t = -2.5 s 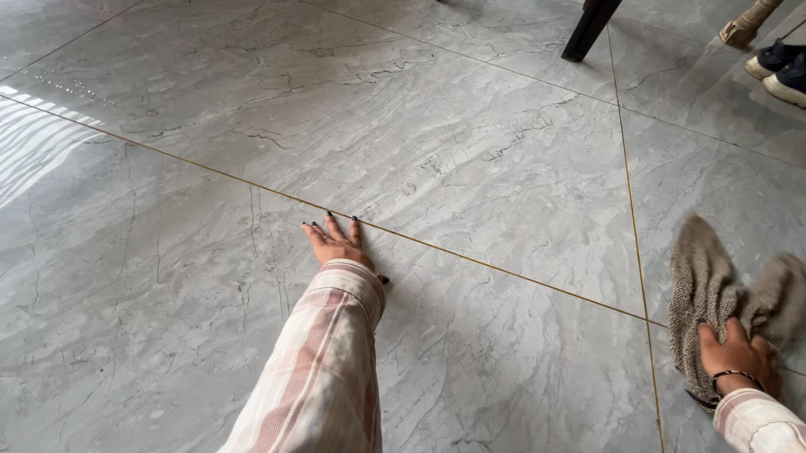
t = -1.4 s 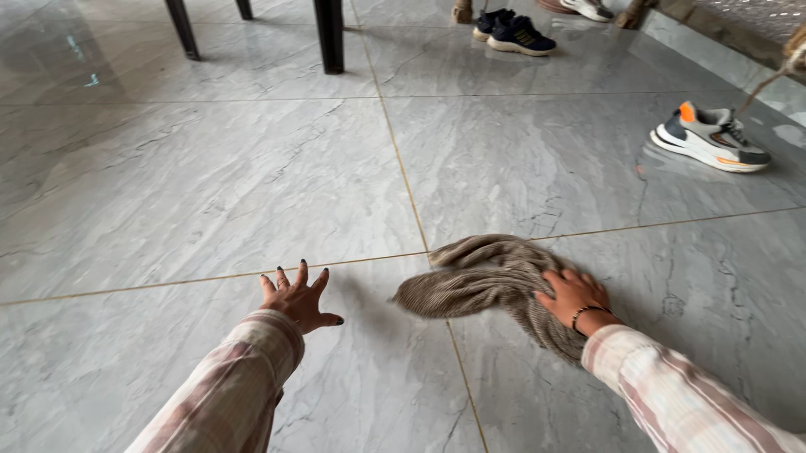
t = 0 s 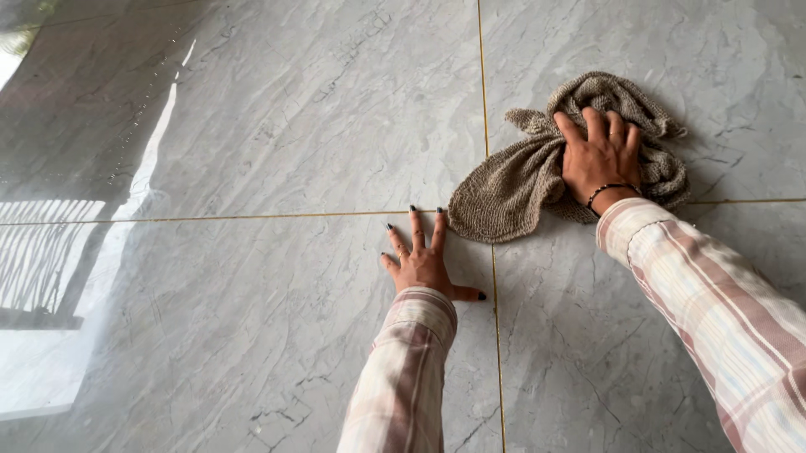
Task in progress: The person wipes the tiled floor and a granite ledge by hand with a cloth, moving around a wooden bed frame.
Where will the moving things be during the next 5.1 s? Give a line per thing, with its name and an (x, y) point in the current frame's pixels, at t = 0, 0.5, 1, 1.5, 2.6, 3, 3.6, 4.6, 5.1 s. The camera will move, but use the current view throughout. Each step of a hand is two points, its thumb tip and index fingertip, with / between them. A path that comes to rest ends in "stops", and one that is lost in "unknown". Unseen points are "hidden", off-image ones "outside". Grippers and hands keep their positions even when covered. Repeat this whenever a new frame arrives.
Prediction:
brown knitted cleaning cloth: (567, 157) (556, 160) (506, 229) outside (351, 345) outside outside outside outside
left hand: (477, 308)/(437, 214) (495, 282)/(451, 192) (328, 302)/(290, 260) outside/(76, 452) outside outside outside outside outside
right hand: (566, 146)/(555, 115) (546, 174)/(516, 137) (482, 250)/(467, 211) outside (284, 428)/(287, 412) outside (335, 452)/(331, 371) outside outside

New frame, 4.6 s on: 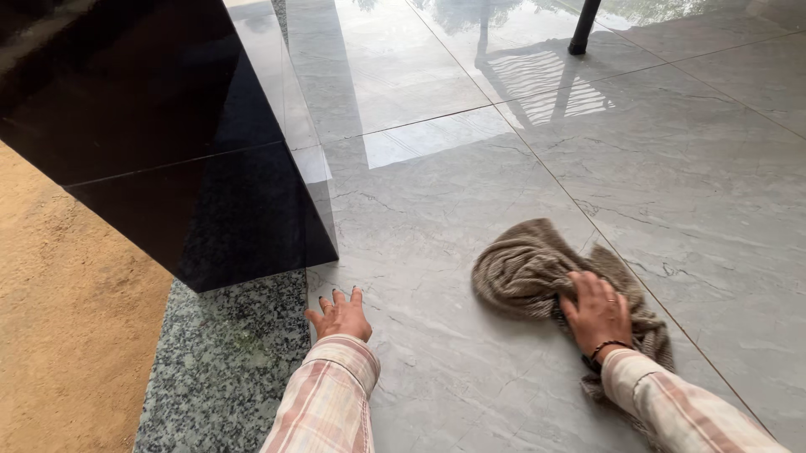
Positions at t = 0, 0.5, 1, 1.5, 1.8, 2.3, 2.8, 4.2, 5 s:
brown knitted cleaning cloth: (567, 296) (491, 287) (373, 323) (617, 275) (467, 284) (270, 334) (277, 295) (312, 314) (320, 358)
left hand: (349, 328)/(354, 290) (283, 317)/(267, 288) (274, 326)/(265, 293) (266, 330)/(264, 292) (260, 323)/(248, 305) (283, 327)/(228, 310) (308, 280)/(301, 252) (323, 327)/(324, 309) (219, 334)/(214, 320)
right hand: (562, 298)/(575, 272) (423, 289)/(437, 261) (341, 340)/(333, 309) (599, 295)/(624, 269) (420, 298)/(434, 267) (325, 307)/(304, 302) (337, 260)/(307, 239) (284, 285)/(283, 268) (297, 372)/(274, 323)

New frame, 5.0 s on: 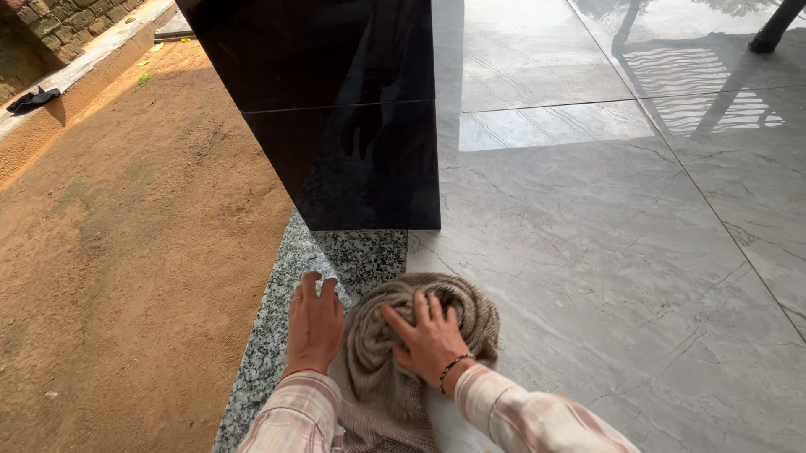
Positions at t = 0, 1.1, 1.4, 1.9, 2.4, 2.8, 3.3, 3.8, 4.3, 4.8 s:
brown knitted cleaning cloth: (416, 346) (510, 284) (704, 283) (727, 319) (719, 341) outside outside outside outside outside
left hand: (336, 296)/(333, 283) (481, 281)/(488, 257) (618, 279)/(622, 250) (764, 301)/(767, 279) (741, 333)/(741, 306) outside outside outside outside outside
right hand: (392, 353)/(383, 302) (518, 300)/(511, 256) (717, 320)/(717, 272) (750, 343)/(751, 322) (757, 369)/(742, 355) outside outside outside outside outside

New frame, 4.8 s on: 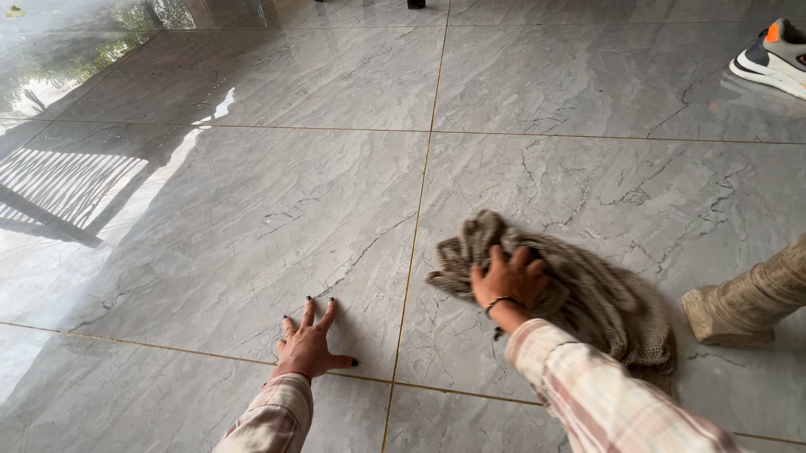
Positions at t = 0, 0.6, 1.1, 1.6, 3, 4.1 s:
brown knitted cleaning cloth: (554, 292) (473, 274) (443, 279) (456, 275) (175, 407) outside
left hand: (352, 370)/(334, 301) (354, 381)/(335, 314) (341, 376)/(319, 314) (308, 360)/(292, 321) outside outside
right hand: (477, 270)/(495, 253) (452, 279)/(459, 253) (365, 298)/(375, 264) (407, 288)/(413, 260) outside outside

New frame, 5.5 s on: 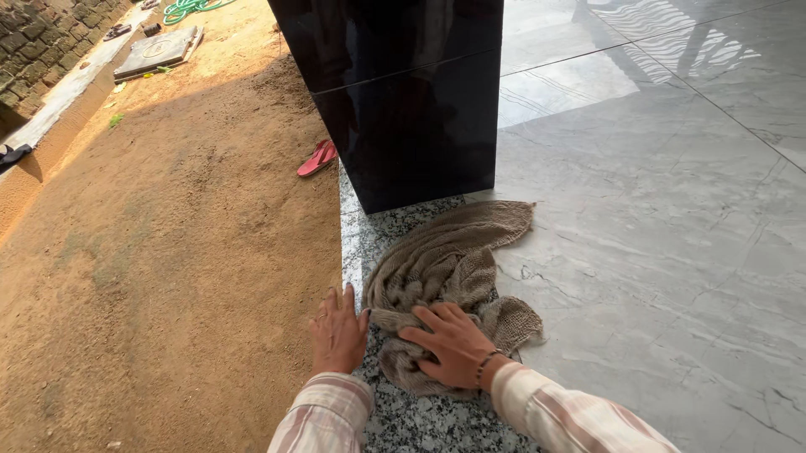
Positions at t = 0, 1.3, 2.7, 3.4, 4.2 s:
brown knitted cleaning cloth: (441, 289) (412, 257) (408, 220) (448, 242) (370, 296)
left hand: (365, 310)/(346, 286) (349, 263)/(332, 244) (343, 226)/(339, 210) (319, 277)/(317, 264) (309, 233)/(308, 235)
right hand: (421, 362)/(407, 332) (393, 299)/(382, 274) (359, 231)/(346, 191) (397, 250)/(399, 197) (342, 261)/(333, 244)

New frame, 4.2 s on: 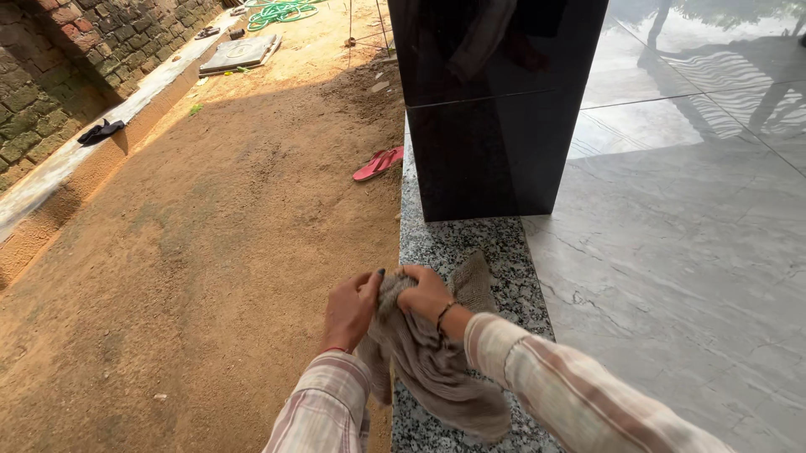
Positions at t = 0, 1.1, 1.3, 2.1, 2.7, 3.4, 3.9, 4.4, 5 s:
brown knitted cleaning cloth: (431, 346) (423, 192) (441, 167) (466, 313) (710, 368) (464, 335) (742, 333) (523, 275) (602, 284)
left hand: (378, 274)/(373, 274) (349, 140)/(350, 147) (376, 128)/(379, 133) (361, 284)/(358, 277) (438, 278)/(438, 267) (414, 275)/(417, 267) (447, 276)/(446, 263) (393, 305)/(395, 292) (459, 287)/(459, 271)
right hand: (405, 305)/(395, 285) (495, 106)/(487, 89) (521, 79)/(515, 61) (420, 357)/(426, 322) (713, 353)/(748, 317) (436, 347)/(440, 312) (750, 340)/(804, 316) (483, 309)/(501, 260) (609, 304)/(623, 277)

